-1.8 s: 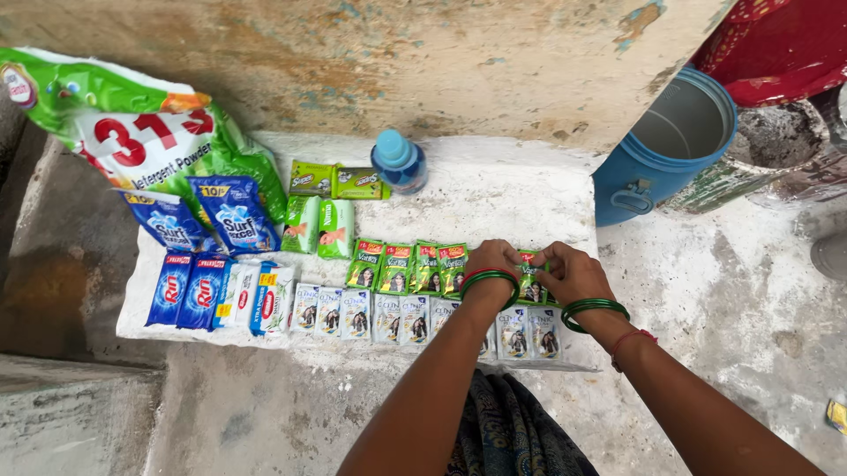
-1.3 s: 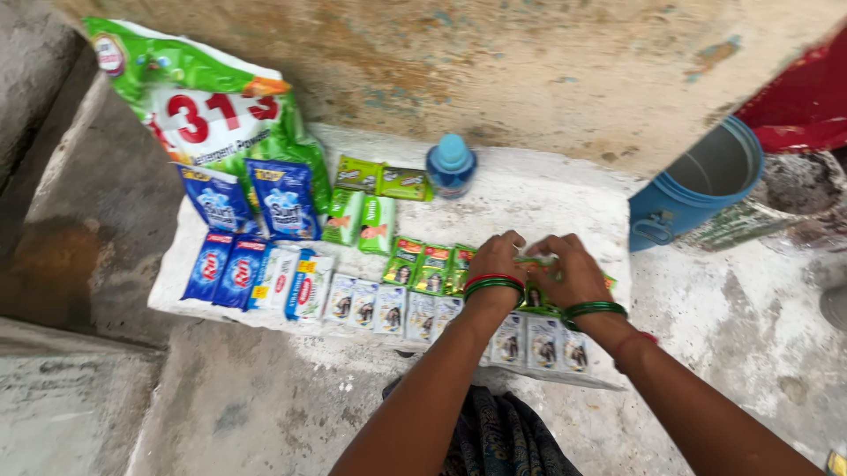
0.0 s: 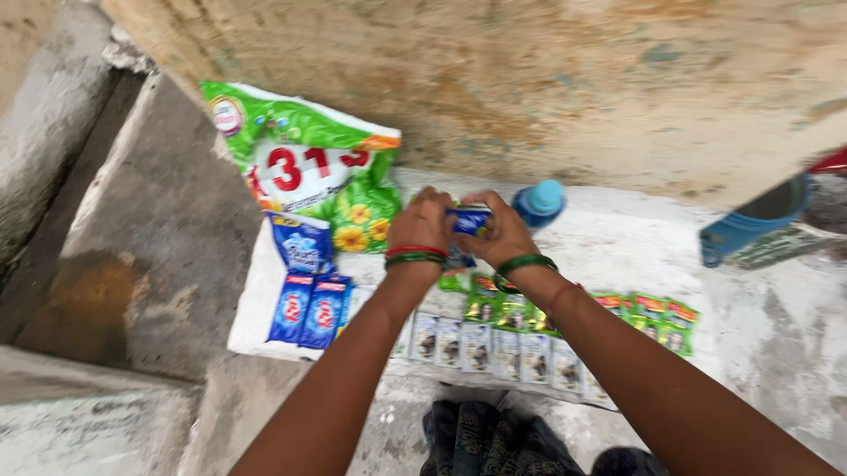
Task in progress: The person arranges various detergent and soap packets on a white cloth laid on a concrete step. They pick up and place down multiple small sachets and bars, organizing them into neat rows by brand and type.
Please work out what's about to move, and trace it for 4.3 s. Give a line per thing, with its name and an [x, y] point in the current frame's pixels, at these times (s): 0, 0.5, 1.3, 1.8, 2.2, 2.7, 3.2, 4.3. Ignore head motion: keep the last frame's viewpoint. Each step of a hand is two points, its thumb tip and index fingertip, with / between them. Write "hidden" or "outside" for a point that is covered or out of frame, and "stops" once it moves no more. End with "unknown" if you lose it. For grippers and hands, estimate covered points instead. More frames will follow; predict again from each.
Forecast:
blue Surf Excel detergent packet: [467, 227] [690, 230] [684, 217] [693, 219] stops
blue Surf Excel packet with white top edge: [303, 245] [303, 245] [303, 245] [303, 245] [303, 245] [303, 245] [267, 241] [619, 204]
left hand: [454, 217]/[450, 212] [678, 219]/[673, 218] [658, 243]/[666, 212] [625, 237]/[630, 207] [431, 237]/[432, 223] [410, 257]/[404, 224] [302, 241]/[305, 224] [609, 202]/[598, 147]
right hand: [455, 240]/[465, 208] [675, 239]/[680, 222] [681, 236]/[709, 209] [616, 254]/[618, 237] [445, 249]/[442, 237] [417, 247]/[416, 234] [351, 260]/[345, 240] [631, 203]/[629, 193]

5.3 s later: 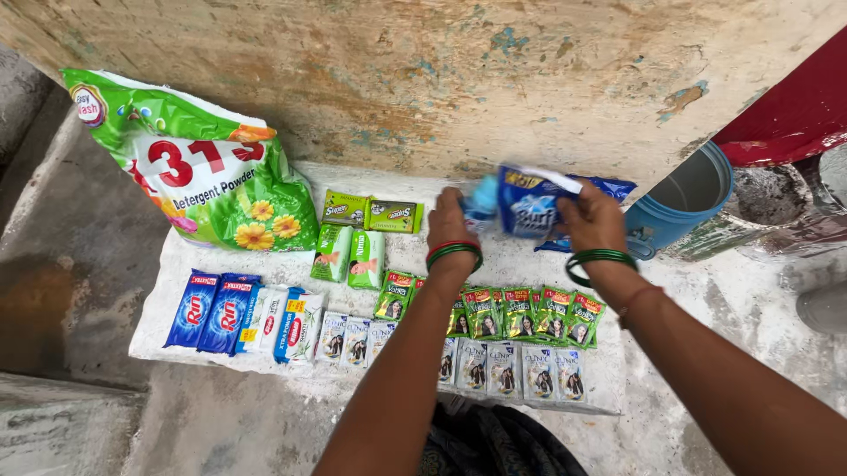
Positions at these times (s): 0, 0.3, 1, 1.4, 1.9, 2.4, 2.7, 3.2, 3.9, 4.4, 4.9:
blue Surf Excel detergent packet: [602, 198] [602, 198] [602, 198] [602, 198] [602, 198] [602, 198] [602, 198] [602, 198] [581, 214] [586, 209] [594, 212]
blue Surf Excel packet with white top edge: [535, 202] [512, 215] [523, 213] [523, 213] [523, 213] [523, 213] [514, 213] [530, 215] stops
blue bottle with light blue cap: [482, 205] [455, 209] [453, 207] [468, 202] [449, 207] stops
left hand: [466, 228]/[460, 196] [454, 232]/[440, 192] [457, 231]/[436, 195] [448, 218]/[440, 192] [452, 235]/[433, 183] [486, 254]/[481, 244] [503, 247]/[499, 223] [501, 239]/[496, 202] [516, 248]/[517, 215] [516, 239]/[516, 206] [514, 257]/[516, 229]
right hand: [559, 203]/[556, 188] [537, 209]/[543, 191] [491, 271]/[476, 229] [457, 230]/[478, 175] [449, 237]/[456, 190] [487, 231]/[495, 207] [513, 256]/[511, 237] [531, 256]/[541, 209] [592, 236]/[584, 218] [576, 231]/[563, 211] [576, 213]/[539, 180]

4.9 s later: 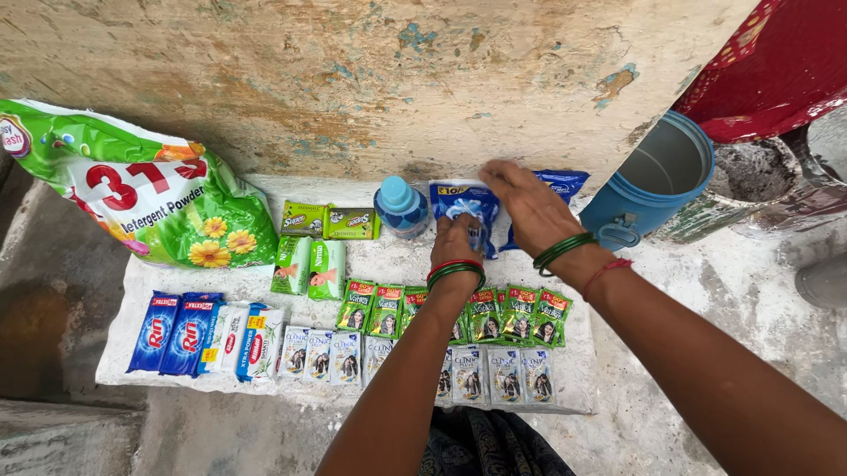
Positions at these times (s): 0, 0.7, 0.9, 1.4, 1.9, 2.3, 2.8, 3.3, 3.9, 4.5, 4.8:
green Nirma soap bar: [327, 268] [327, 268] [327, 268] [327, 268] [327, 268] [327, 268] [328, 267] [332, 281] [424, 262] [529, 266] [534, 268]
left hand: [475, 254]/[475, 225] [475, 245]/[479, 214] [477, 246]/[483, 210] [475, 242]/[480, 206] [450, 248]/[455, 226] [333, 256]/[332, 231] [320, 282]/[323, 240] [320, 279]/[329, 236] [407, 295]/[407, 245] [506, 284]/[500, 246] [516, 287]/[508, 248]
right hand: [525, 207]/[485, 176] [526, 215]/[489, 180] [523, 210]/[489, 180] [515, 221]/[485, 198] [473, 251]/[454, 240] [351, 280]/[341, 247] [327, 295]/[329, 237] [327, 290]/[344, 247] [421, 267]/[446, 243] [539, 278]/[565, 260] [537, 282]/[572, 252]

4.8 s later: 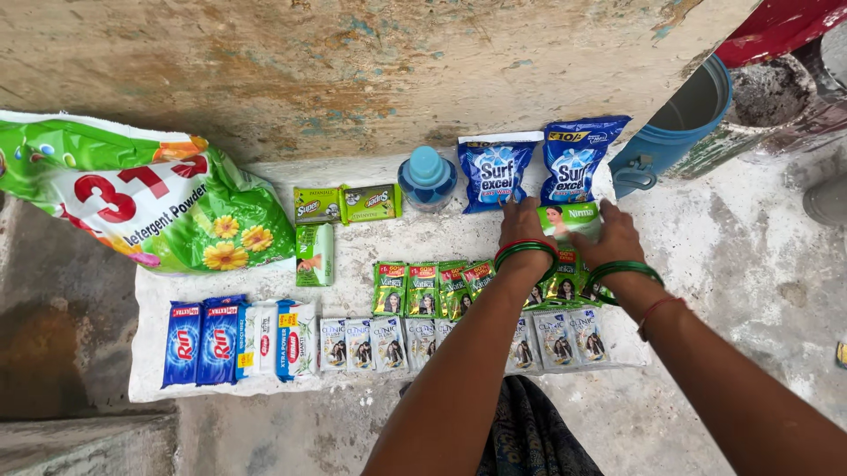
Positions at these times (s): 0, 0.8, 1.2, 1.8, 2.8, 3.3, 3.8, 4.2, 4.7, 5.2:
green Nirma soap bar: [314, 254] [317, 244] [334, 242] [495, 237] [516, 224] [480, 228] stops
white and blue Xtra Power soap bar: [294, 340] [294, 340] [294, 340] [294, 340] [294, 340] [294, 340] [294, 340] [285, 338] [374, 243] [426, 236]
left hand: [551, 242]/[536, 202] [348, 265]/[308, 227] [348, 271]/[321, 219] [475, 259]/[486, 222] [485, 228]/[491, 210] [435, 242]/[444, 214] [296, 307]/[299, 265] [301, 365]/[291, 283] [386, 238]/[370, 222] [420, 233]/[399, 223]
right hand: [570, 234]/[604, 197] [381, 263]/[372, 227] [387, 258]/[383, 229] [497, 246]/[503, 217] [521, 250]/[501, 230] [479, 266]/[465, 228] [319, 359]/[299, 288] [315, 361]/[297, 291] [359, 274]/[403, 217] [437, 263]/[460, 224]

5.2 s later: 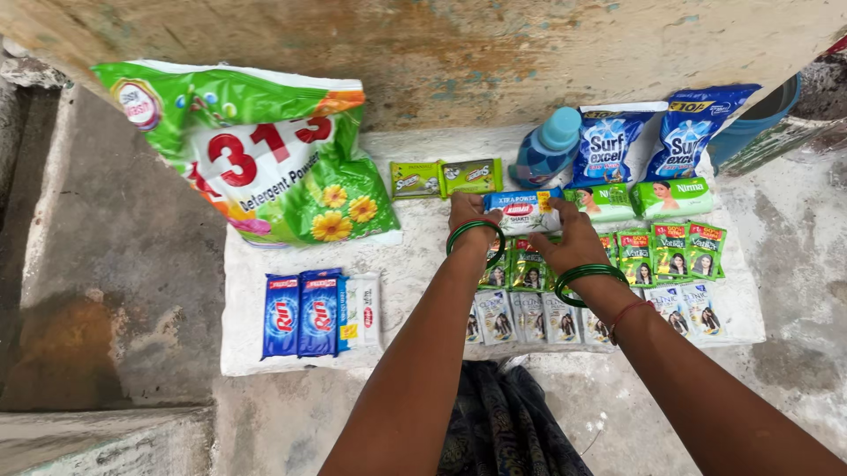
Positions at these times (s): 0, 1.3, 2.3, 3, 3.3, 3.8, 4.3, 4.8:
white and blue Xtra Power soap bar: [521, 212] [521, 203] [521, 203] [508, 201] stops
white and blue Xtra Power soap bar: [361, 312] hidden [451, 219] [460, 207] [454, 215] [441, 218] [448, 214] [443, 200]
left hand: [501, 212]/[479, 202] [396, 288]/[388, 231] [443, 265]/[442, 194] [456, 205]/[463, 193] [442, 234]/[448, 192] [434, 257]/[430, 210] [428, 215]/[438, 188] [452, 233]/[424, 180]
right hand: [532, 239]/[555, 200] [412, 300]/[400, 244] [461, 215]/[471, 209] [528, 227]/[510, 201] [472, 233]/[463, 195] [466, 237]/[459, 212] [473, 229]/[466, 197] [459, 241]/[482, 193]

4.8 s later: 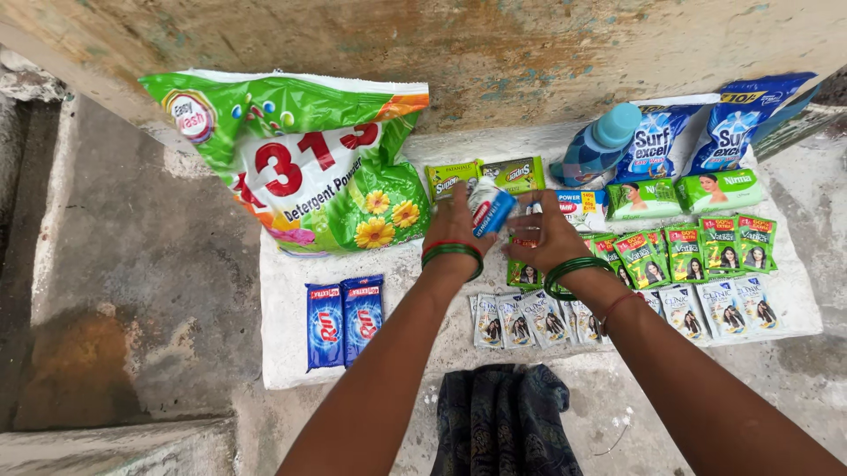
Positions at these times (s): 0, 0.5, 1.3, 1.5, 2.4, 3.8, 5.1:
white and blue Xtra Power soap bar: [488, 208] [491, 229] [473, 220] [479, 218] [497, 215] [486, 218] [486, 218]
blue Rin soap bar: [363, 317] [363, 317] [363, 317] [363, 317] [363, 317] [376, 320] [487, 261]
left hand: [492, 241]/[460, 188] [448, 222]/[469, 187] [519, 224]/[528, 187] [534, 217]/[546, 190] [479, 219]/[487, 192] [382, 362]/[380, 269] [465, 260]/[472, 241]
right hand: [502, 248]/[523, 198] [510, 236]/[497, 209] [601, 212]/[584, 197] [611, 218]/[597, 199] [586, 232]/[584, 199] [417, 331]/[400, 290] [507, 295]/[493, 261]

